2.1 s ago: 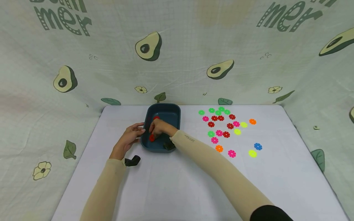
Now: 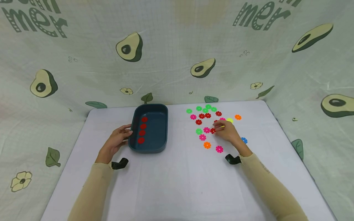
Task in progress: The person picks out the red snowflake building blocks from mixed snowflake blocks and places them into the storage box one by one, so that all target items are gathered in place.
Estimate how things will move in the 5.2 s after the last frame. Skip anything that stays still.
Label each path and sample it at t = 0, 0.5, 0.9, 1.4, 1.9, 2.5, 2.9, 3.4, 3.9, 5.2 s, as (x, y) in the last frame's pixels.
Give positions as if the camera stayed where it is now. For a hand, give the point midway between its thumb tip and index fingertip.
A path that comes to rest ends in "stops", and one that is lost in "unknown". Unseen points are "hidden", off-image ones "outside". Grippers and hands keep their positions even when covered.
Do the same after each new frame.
red snowflake block: (213, 131) (213, 131) (214, 131) (214, 131) (209, 130) (177, 131) (160, 133) (149, 131) (148, 123) (150, 119)
right hand: (216, 130) (215, 130) (215, 131) (216, 131) (211, 129) (179, 129) (159, 131) (149, 130) (149, 121) (151, 115)

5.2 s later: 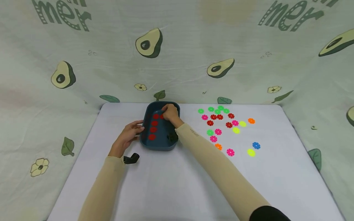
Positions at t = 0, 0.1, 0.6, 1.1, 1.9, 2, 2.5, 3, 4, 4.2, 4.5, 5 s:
red snowflake block: (229, 125) (229, 125) (229, 125) (229, 125) (229, 125) (229, 125) (230, 124) (225, 124) (171, 122) (165, 122) (161, 122) (161, 123)
right hand: (164, 113) (164, 112) (177, 111) (210, 116) (232, 125) (232, 125) (231, 125) (229, 123) (172, 119) (166, 120) (161, 120) (162, 121)

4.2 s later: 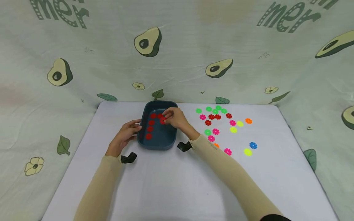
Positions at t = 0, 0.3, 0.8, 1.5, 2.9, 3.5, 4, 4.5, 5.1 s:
red snowflake block: (228, 115) (228, 115) (228, 115) (228, 115) (228, 115) (229, 114) (229, 115) (226, 115) (194, 121)
right hand: (164, 119) (159, 120) (160, 120) (162, 118) (229, 113) (230, 114) (231, 114) (230, 112) (195, 118)

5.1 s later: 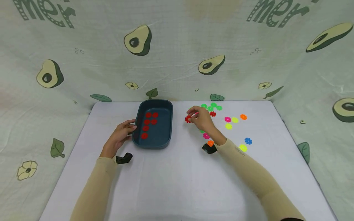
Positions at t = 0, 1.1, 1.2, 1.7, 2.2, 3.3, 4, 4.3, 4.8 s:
red snowflake block: (188, 119) (151, 126) (152, 127) (154, 128) stops
right hand: (189, 117) (152, 125) (153, 125) (154, 127) (155, 125) (201, 117) (205, 119) (205, 119) (199, 117)

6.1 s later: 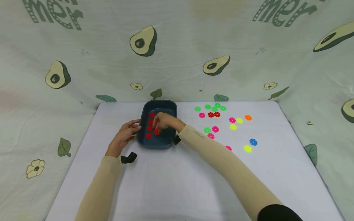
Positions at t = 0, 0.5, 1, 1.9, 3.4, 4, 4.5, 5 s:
red snowflake block: (217, 115) (217, 115) (217, 115) hidden (218, 114) (192, 108) (169, 110) (167, 113)
right hand: (157, 130) (157, 132) (157, 133) (199, 111) (221, 112) (194, 105) (170, 107) (166, 110)

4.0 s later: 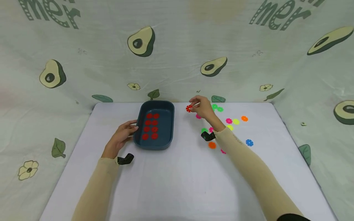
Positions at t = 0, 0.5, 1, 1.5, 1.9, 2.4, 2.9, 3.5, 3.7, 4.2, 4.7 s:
red snowflake block: (189, 109) (167, 111) (164, 114) (163, 115) stops
right hand: (191, 106) (168, 107) (163, 111) (162, 112) (161, 113) (162, 111) (172, 109) (200, 111) (207, 112) (210, 115) (210, 115)

